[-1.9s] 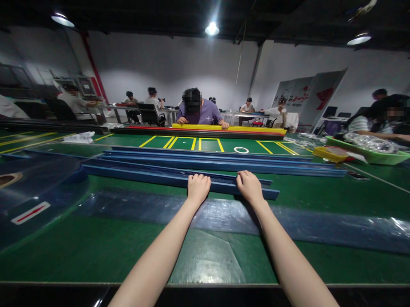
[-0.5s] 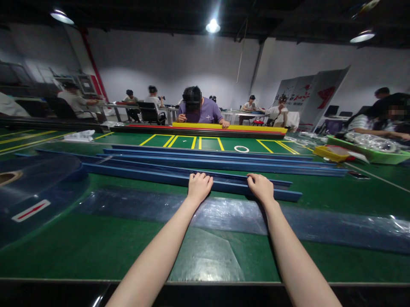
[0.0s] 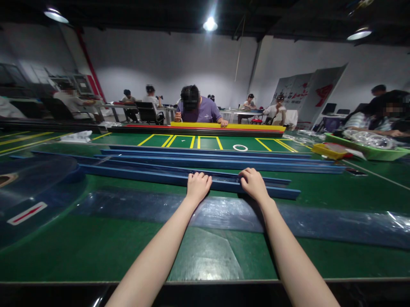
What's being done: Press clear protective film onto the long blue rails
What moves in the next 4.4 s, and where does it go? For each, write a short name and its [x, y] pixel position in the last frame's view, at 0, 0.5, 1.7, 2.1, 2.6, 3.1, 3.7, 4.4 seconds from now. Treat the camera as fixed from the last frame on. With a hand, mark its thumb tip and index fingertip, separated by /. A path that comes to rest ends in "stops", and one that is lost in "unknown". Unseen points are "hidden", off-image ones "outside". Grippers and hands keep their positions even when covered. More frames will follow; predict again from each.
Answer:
left hand: [210, 177]/[207, 183] [210, 177]/[207, 183] [210, 177]/[207, 182] [210, 177]/[207, 183] [210, 177]/[207, 183] [210, 177]/[208, 182] [211, 177]/[208, 181] [218, 184]/[213, 183]
right hand: [243, 178]/[239, 178] [237, 181]/[233, 184] [231, 181]/[230, 182] [230, 182]/[230, 183] [248, 169]/[241, 173] [232, 177]/[229, 175] [234, 175]/[232, 175] [245, 176]/[243, 175]

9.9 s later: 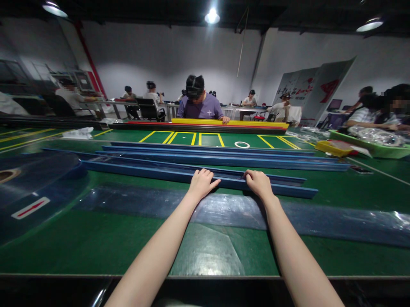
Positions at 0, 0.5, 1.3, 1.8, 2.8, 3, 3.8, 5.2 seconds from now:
long blue channel rail: [191, 175] [191, 175] [191, 175] [191, 175] [191, 176] [191, 176] [191, 175] [203, 177]
right hand: [248, 176]/[244, 179] [249, 175]/[246, 179] [249, 175]/[244, 179] [248, 176]/[244, 179] [251, 175]/[248, 179] [252, 175]/[249, 179] [232, 173]/[232, 172] [252, 171]/[251, 176]

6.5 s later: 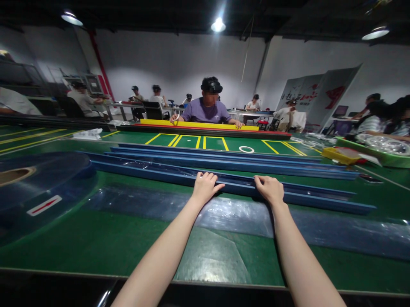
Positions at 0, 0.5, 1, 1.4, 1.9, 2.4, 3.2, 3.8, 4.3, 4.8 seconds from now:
long blue channel rail: [220, 182] [220, 183] [220, 183] [220, 183] [220, 183] [220, 182] [221, 183] [232, 185] stops
right hand: [255, 177]/[254, 179] [255, 177]/[253, 180] [255, 177]/[253, 180] [254, 177]/[253, 180] [254, 177]/[253, 180] [256, 178]/[253, 180] [238, 178]/[236, 178] [256, 179]/[254, 179] [259, 179]/[257, 180] [252, 178]/[248, 177]

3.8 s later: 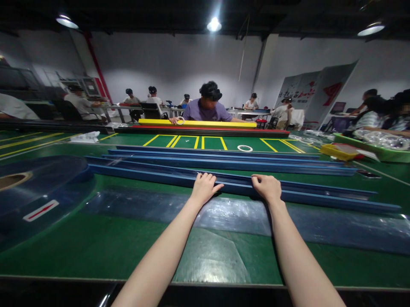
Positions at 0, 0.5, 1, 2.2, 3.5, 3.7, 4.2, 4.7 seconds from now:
long blue channel rail: [231, 184] [232, 185] [231, 185] [232, 185] [238, 185] [239, 185] [240, 186] [247, 187]
right hand: [255, 177]/[253, 177] [258, 178]/[255, 178] [251, 177]/[246, 176] [243, 177]/[241, 178] [244, 175]/[244, 178] [238, 177]/[237, 178] [240, 176]/[239, 177] [256, 175]/[255, 178]

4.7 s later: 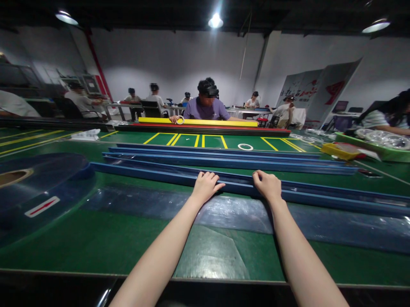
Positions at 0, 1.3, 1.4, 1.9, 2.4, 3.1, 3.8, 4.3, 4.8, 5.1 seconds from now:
long blue channel rail: [247, 185] [248, 185] [248, 185] [248, 185] [248, 185] [248, 185] [247, 184] [249, 185] [250, 185] [258, 186]
right hand: [256, 174]/[255, 176] [249, 174]/[250, 179] [250, 174]/[250, 179] [249, 174]/[249, 179] [249, 174]/[250, 179] [250, 174]/[249, 179] [250, 175]/[250, 179] [234, 177]/[233, 177] [237, 176]/[235, 176] [252, 176]/[251, 176]

